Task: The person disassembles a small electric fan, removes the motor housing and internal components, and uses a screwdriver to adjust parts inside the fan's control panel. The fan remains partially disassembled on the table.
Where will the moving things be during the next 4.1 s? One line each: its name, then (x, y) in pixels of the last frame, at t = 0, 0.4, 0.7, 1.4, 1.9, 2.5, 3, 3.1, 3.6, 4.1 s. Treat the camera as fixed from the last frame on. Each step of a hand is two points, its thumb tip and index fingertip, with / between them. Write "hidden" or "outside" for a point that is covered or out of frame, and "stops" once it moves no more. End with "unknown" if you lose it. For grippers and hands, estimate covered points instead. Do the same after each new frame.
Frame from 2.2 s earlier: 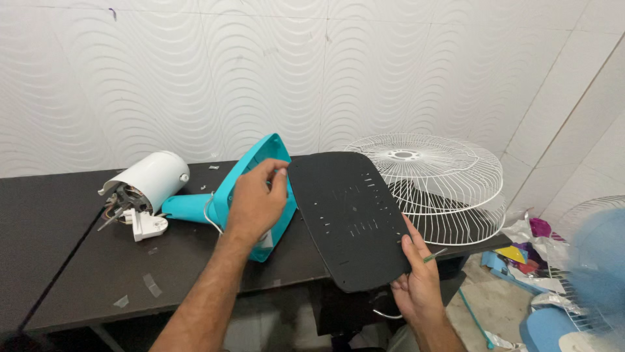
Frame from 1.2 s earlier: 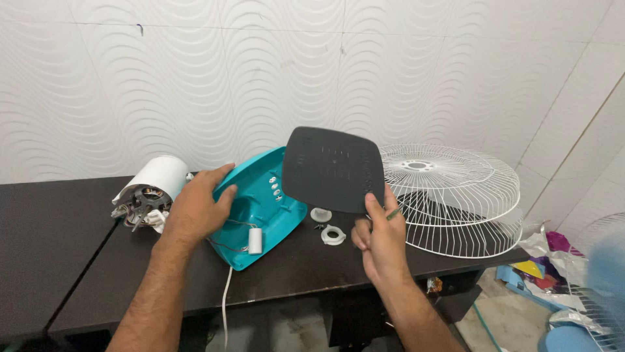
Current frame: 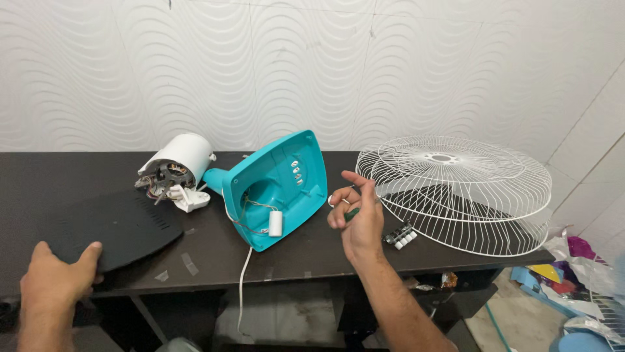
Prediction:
black plastic base cover plate: (109, 229) (113, 228) (125, 237) stops
green-handled screwdriver: (353, 211) (350, 213) (352, 201) (393, 173) (348, 211) (313, 210) (360, 214) (366, 212) (387, 221) (395, 225)
left hand: (92, 253)/(40, 264) (105, 243)/(51, 242) (235, 199)/(199, 168) (315, 239)/(316, 221) (324, 234)/(323, 222) (316, 215)/(310, 198) (320, 222)/(315, 205) (324, 225)/(324, 220) (329, 230)/(328, 227) (300, 157)/(291, 116)
right hand: (373, 181)/(344, 175) (385, 181)/(338, 194) (376, 188)/(338, 190) (381, 176)/(372, 177) (341, 215)/(355, 206) (325, 227)/(317, 208) (349, 207)/(355, 218) (359, 207)/(367, 212) (378, 239)/(397, 223) (391, 242)/(409, 221)

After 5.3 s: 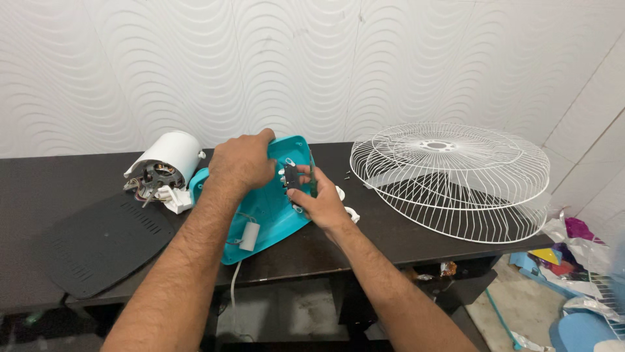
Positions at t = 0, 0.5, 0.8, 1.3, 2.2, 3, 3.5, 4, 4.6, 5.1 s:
green-handled screwdriver: (313, 170) (309, 175) (305, 177) (304, 177) (357, 189) (332, 198) (332, 203) (361, 189) (385, 191) (345, 170)
small metal screw: hidden hidden hidden hidden hidden hidden hidden (330, 201) (362, 181) (313, 173)
left hand: (270, 166)/(267, 141) (267, 169)/(268, 143) (270, 170)/(268, 142) (291, 177)/(268, 151) stops
right hand: (289, 194)/(294, 170) (296, 189)/(296, 177) (292, 186)/(301, 185) (292, 187)/(299, 189) (345, 191)/(347, 186) (333, 207)/(335, 198) (342, 207)/(342, 202) (339, 196)/(334, 199) (368, 184)/(366, 180) (320, 172)/(319, 168)

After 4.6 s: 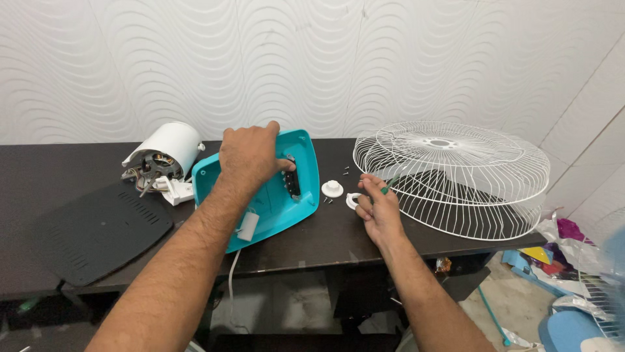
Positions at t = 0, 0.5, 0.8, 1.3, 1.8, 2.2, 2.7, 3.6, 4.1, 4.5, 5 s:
green-handled screwdriver: (384, 190) (345, 168) (315, 153) (312, 154) (292, 165) (288, 161) (286, 160) (295, 168) (302, 160) (325, 172) (320, 169)
small metal screw: (361, 179) (314, 169) (292, 159) (291, 159) hidden hidden hidden hidden hidden (292, 160) (292, 160)
right hand: (368, 182)/(365, 178) (320, 169)/(320, 165) (295, 158)/(294, 156) (295, 159)/(294, 157) (294, 162)/(299, 159) (290, 164)/(297, 160) (291, 166)/(297, 159) (294, 168)/(296, 160) (295, 164)/(303, 150) (323, 177)/(322, 172) (316, 172)/(314, 164)

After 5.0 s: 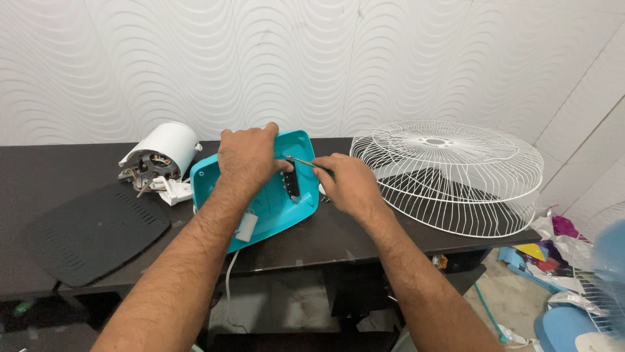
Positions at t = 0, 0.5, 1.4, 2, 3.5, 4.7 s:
green-handled screwdriver: (318, 167) (312, 162) stops

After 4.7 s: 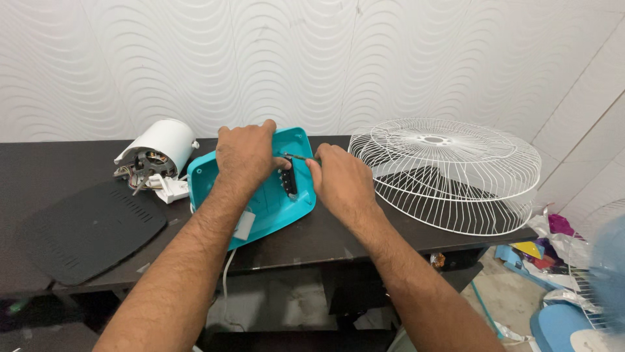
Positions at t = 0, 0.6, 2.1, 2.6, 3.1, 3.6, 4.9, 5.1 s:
green-handled screwdriver: (306, 159) (304, 160) (301, 157) (296, 156) (297, 155) (340, 159) (331, 192) (323, 199)
small metal screw: hidden hidden hidden hidden hidden hidden (319, 189) (305, 196)
right hand: (310, 162)/(323, 164) (309, 162)/(321, 162) (302, 165)/(313, 163) (296, 158)/(308, 158) (298, 159)/(312, 165) (341, 164)/(341, 163) (320, 191)/(322, 191) (307, 200)/(307, 197)

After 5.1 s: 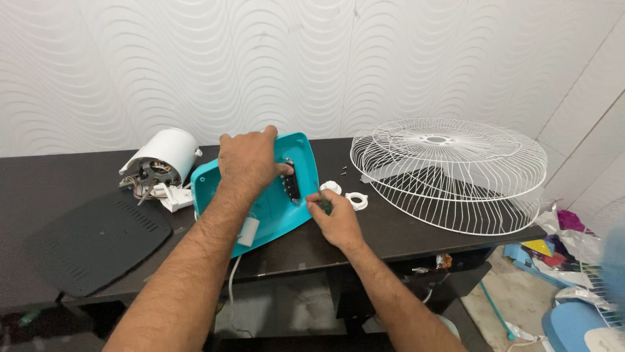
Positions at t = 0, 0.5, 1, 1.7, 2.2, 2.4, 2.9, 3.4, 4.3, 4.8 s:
green-handled screwdriver: (324, 202) (313, 203) (309, 202) (293, 207) (317, 211) (320, 211) (318, 211) (311, 203) (304, 200) (313, 204)
small metal screw: (307, 199) (298, 202) (295, 200) stops
right hand: (309, 203)/(308, 201) (299, 206)/(303, 203) (297, 202)/(302, 200) (294, 199)/(306, 205) (319, 215)/(321, 210) (319, 214)/(320, 209) (320, 213)/(320, 209) (316, 212)/(318, 204) (309, 202)/(323, 200) (315, 206)/(327, 199)

